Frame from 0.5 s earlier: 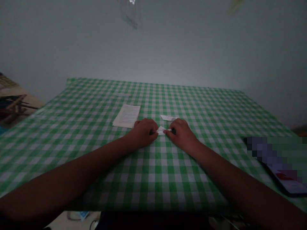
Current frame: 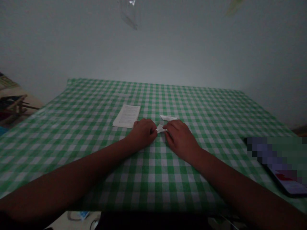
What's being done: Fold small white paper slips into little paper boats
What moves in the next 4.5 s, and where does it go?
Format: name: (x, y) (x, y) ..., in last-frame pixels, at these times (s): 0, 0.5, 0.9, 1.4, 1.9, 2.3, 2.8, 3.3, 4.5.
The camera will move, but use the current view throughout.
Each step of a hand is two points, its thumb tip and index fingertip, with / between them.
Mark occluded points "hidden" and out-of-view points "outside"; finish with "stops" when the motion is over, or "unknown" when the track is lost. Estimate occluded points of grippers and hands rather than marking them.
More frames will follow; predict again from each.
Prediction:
left hand: (156, 132)/(154, 134) (156, 131)/(154, 133) (156, 131)/(153, 133) (156, 132)/(153, 134) (156, 132)/(153, 133) (156, 132)/(155, 132) (156, 132)/(156, 130) (151, 134)/(161, 135) (155, 135)/(160, 137)
right hand: (165, 133)/(161, 130) (163, 143)/(159, 134) (163, 143)/(159, 134) (163, 143)/(160, 133) (168, 141)/(169, 134) (174, 132)/(171, 129) (168, 140)/(160, 134) (169, 140)/(160, 134) (171, 132)/(166, 128)

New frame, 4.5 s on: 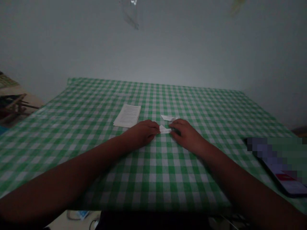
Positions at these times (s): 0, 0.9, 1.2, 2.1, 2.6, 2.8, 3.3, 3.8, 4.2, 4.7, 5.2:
left hand: (156, 135)/(161, 137) (159, 135)/(161, 135) (159, 136)/(160, 136) (161, 137)/(159, 137) (161, 136)/(159, 137) (161, 136)/(158, 136) (159, 133)/(158, 131) stops
right hand: (172, 132)/(167, 127) (171, 135)/(168, 136) (169, 135)/(168, 137) (168, 136)/(171, 139) (168, 136)/(171, 138) (168, 134)/(171, 136) (168, 141)/(159, 135) (169, 142)/(162, 133) (175, 140)/(168, 134) (170, 142)/(162, 132) (168, 143)/(159, 132)

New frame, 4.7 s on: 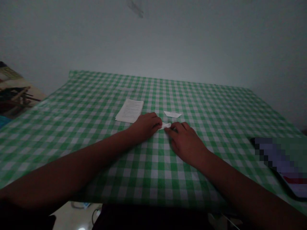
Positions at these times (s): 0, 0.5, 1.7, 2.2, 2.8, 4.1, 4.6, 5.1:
left hand: (161, 126)/(161, 127) (160, 126)/(161, 127) (159, 126)/(162, 127) (155, 130)/(162, 128) (159, 131)/(164, 119) (160, 131)/(169, 127) (158, 130)/(162, 131) (157, 128)/(158, 127)
right hand: (172, 139)/(164, 129) (170, 139)/(162, 128) (170, 137)/(164, 127) (171, 137)/(168, 127) (171, 134)/(169, 127) (172, 132)/(171, 132) stops

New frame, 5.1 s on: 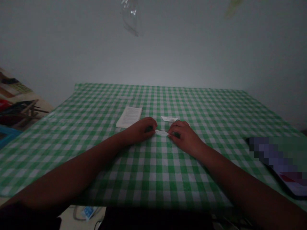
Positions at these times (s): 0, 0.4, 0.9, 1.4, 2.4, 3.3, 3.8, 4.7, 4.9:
partly folded white paper slip: (162, 133) (162, 133) (163, 132) (163, 132) (163, 131) (163, 131) (164, 127) (165, 124) (164, 123)
left hand: (155, 132)/(156, 131) (155, 133)/(156, 133) (158, 134)/(158, 134) (157, 133)/(159, 134) (158, 133)/(158, 133) (158, 133)/(159, 133) (158, 128)/(158, 128) (160, 128)/(156, 129) (158, 126)/(156, 127)
right hand: (169, 135)/(168, 135) (170, 135)/(169, 135) (169, 135)/(168, 135) (171, 132)/(170, 132) (169, 133)/(168, 134) (170, 133)/(168, 134) (169, 130)/(172, 131) (171, 127)/(173, 126) (171, 126)/(171, 125)

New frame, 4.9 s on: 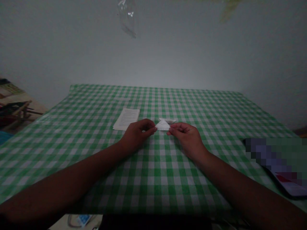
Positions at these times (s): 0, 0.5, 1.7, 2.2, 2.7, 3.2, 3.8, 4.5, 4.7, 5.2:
partly folded white paper slip: (163, 125) (164, 127) (163, 136) (162, 137) (162, 135) (163, 138) (163, 141) (164, 142) (163, 140) (162, 135)
left hand: (156, 128)/(154, 129) (157, 129)/(157, 129) (156, 138)/(160, 137) (156, 139)/(157, 140) (156, 137)/(154, 140) (159, 142)/(151, 145) (159, 146)/(153, 148) (159, 148)/(154, 146) (158, 146)/(153, 144) (160, 142)/(152, 143)
right hand: (169, 129)/(170, 127) (172, 127)/(169, 129) (169, 137)/(167, 138) (168, 140)/(167, 142) (168, 139)/(168, 141) (168, 143)/(172, 146) (167, 147)/(171, 148) (168, 148)/(173, 147) (167, 149)/(171, 148) (169, 137)/(172, 141)

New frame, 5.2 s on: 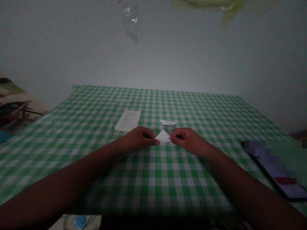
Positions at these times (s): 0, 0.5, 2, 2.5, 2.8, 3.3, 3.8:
partly folded white paper slip: (163, 137) (164, 134) (165, 136) (169, 138) (164, 134) stops
left hand: (161, 143)/(153, 145) (158, 137)/(153, 141) (165, 144)/(165, 134) (167, 148)/(171, 137) (164, 139)/(165, 132) (162, 138)/(164, 133) (160, 136)/(159, 137)
right hand: (170, 138)/(173, 143) (171, 136)/(176, 141) (166, 140)/(170, 139) (167, 139)/(168, 140) (164, 146)/(168, 122) (165, 148)/(164, 124) (169, 134)/(168, 131)

